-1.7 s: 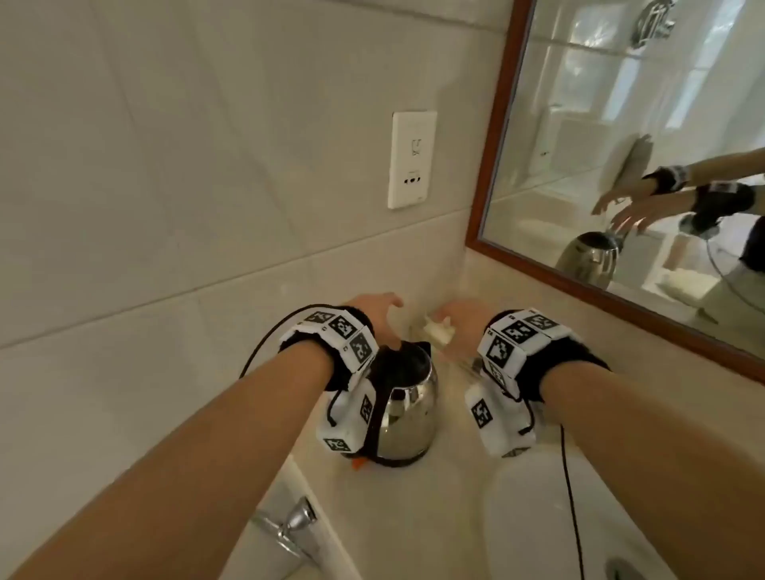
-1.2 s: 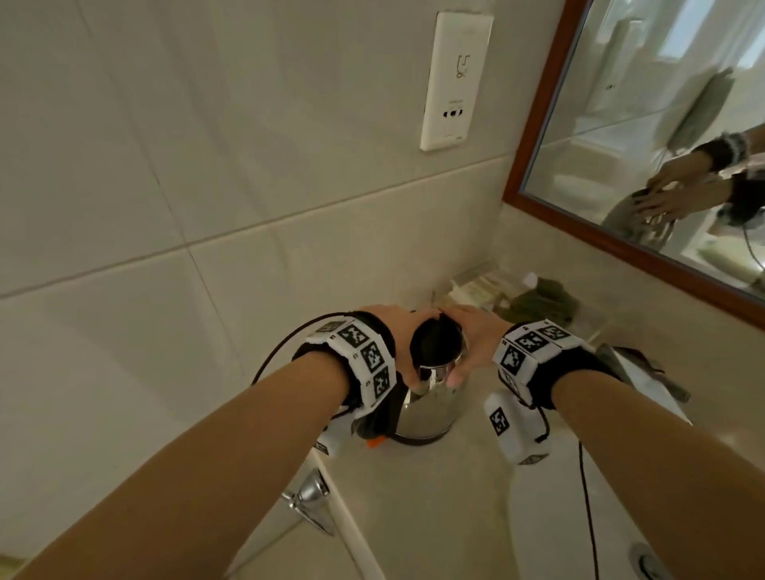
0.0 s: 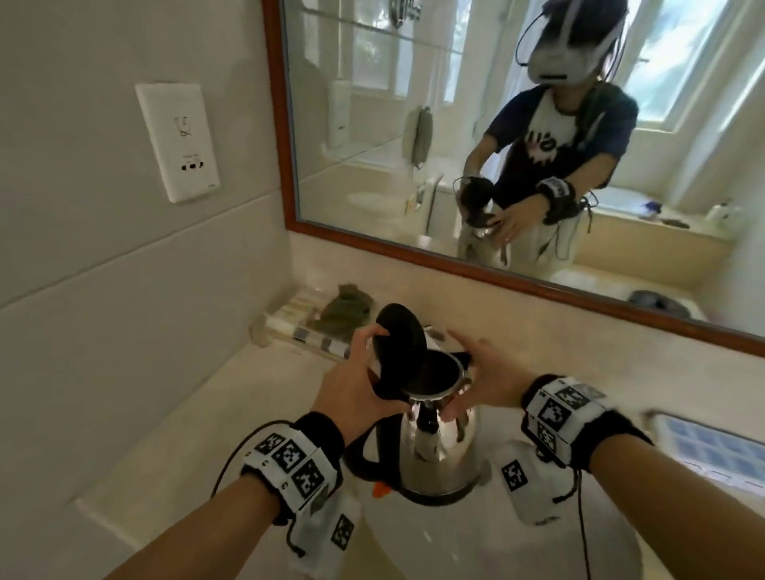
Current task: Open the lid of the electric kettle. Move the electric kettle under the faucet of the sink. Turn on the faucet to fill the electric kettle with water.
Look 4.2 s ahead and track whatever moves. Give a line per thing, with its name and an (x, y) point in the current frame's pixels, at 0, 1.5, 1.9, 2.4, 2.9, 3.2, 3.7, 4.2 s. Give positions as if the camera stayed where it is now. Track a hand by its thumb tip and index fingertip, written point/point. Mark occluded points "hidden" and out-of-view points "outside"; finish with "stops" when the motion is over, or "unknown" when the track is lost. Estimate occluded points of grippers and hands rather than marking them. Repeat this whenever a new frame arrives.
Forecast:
stainless steel electric kettle: (430, 431) (461, 438) (459, 433) (458, 439) stops
left hand: (411, 404)/(390, 334) (437, 435)/(418, 386) (433, 429)/(411, 379) stops
right hand: (445, 412)/(448, 326) (453, 359)/(439, 323) (458, 362)/(441, 333) (458, 412)/(449, 357) (459, 443)/(443, 384) (459, 440)/(448, 372) (460, 441)/(448, 384) (462, 441)/(447, 386)

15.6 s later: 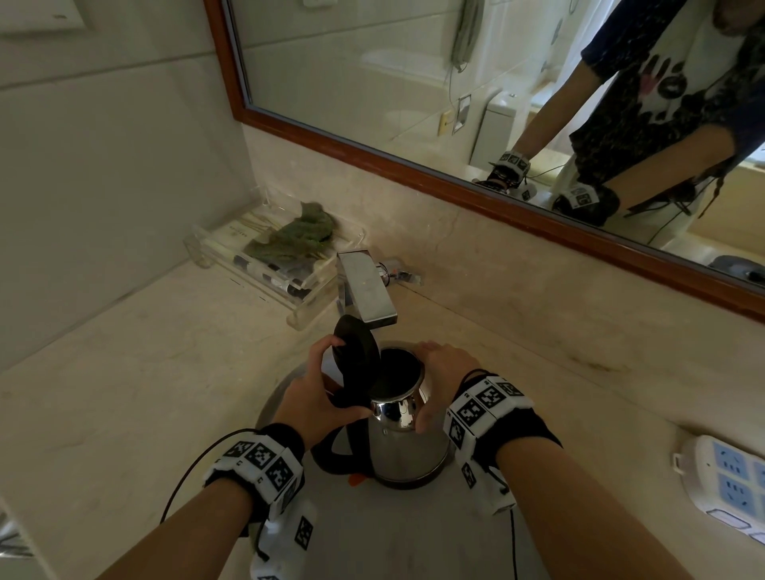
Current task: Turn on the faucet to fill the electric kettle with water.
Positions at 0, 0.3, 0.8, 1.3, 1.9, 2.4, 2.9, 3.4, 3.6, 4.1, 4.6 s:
right hand: (413, 424)/(409, 353) (411, 420)/(408, 352) (411, 418)/(406, 351) (412, 421)/(410, 355) (413, 422)/(410, 354) (413, 423)/(410, 354) (414, 422)/(412, 355) (414, 418)/(410, 355) (414, 412)/(412, 355) (414, 418)/(409, 354) (413, 401)/(413, 351)

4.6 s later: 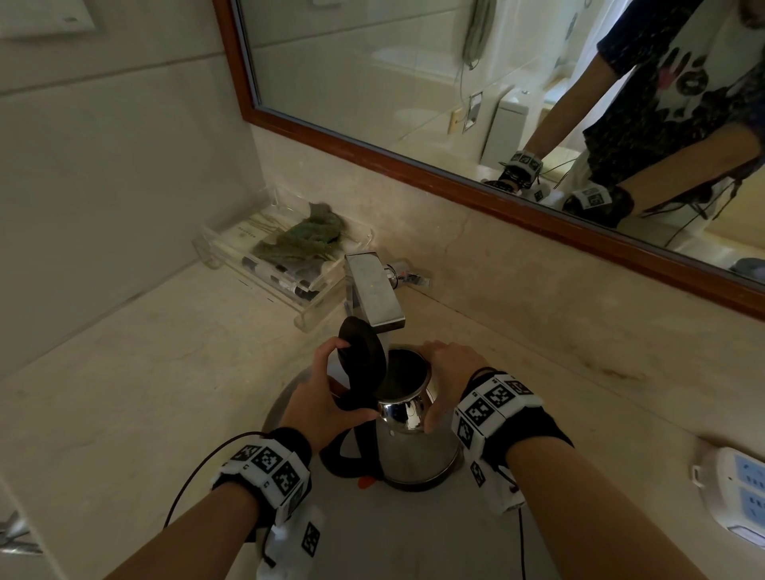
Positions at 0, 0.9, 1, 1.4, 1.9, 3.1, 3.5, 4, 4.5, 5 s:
right hand: (421, 406)/(422, 355) (420, 420)/(418, 357) (420, 422)/(417, 356) (423, 421)/(415, 355) (423, 420)/(418, 356) (424, 420)/(414, 356) (425, 422)/(413, 356) (422, 409)/(419, 353) (424, 407)/(420, 352) (422, 424)/(412, 358)

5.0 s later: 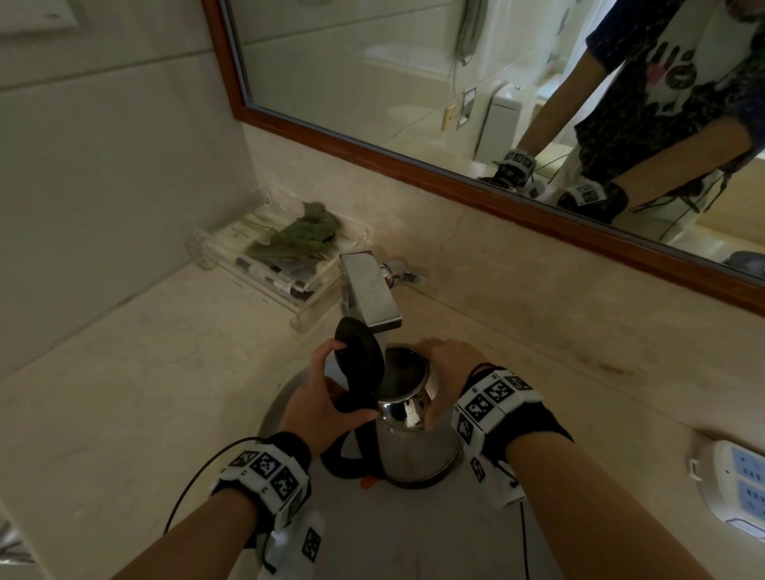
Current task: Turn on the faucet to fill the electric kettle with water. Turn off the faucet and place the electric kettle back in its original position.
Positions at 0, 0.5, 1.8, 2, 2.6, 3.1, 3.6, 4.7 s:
stainless steel electric kettle: (408, 419) (408, 418) (407, 418) (407, 420) (421, 426) (424, 439) (426, 440) (523, 489)
left hand: (376, 413)/(345, 342) (378, 413)/(345, 341) (378, 413)/(347, 341) (376, 419)/(351, 344) (402, 441)/(413, 366) (420, 446)/(435, 380) (417, 445)/(437, 382) (532, 489)/(614, 402)
right hand: (421, 424)/(409, 357) (425, 420)/(410, 351) (422, 416)/(436, 342) (414, 433)/(429, 351) (428, 446)/(442, 355) (436, 469)/(448, 370) (443, 464)/(450, 372) (551, 511)/(576, 407)

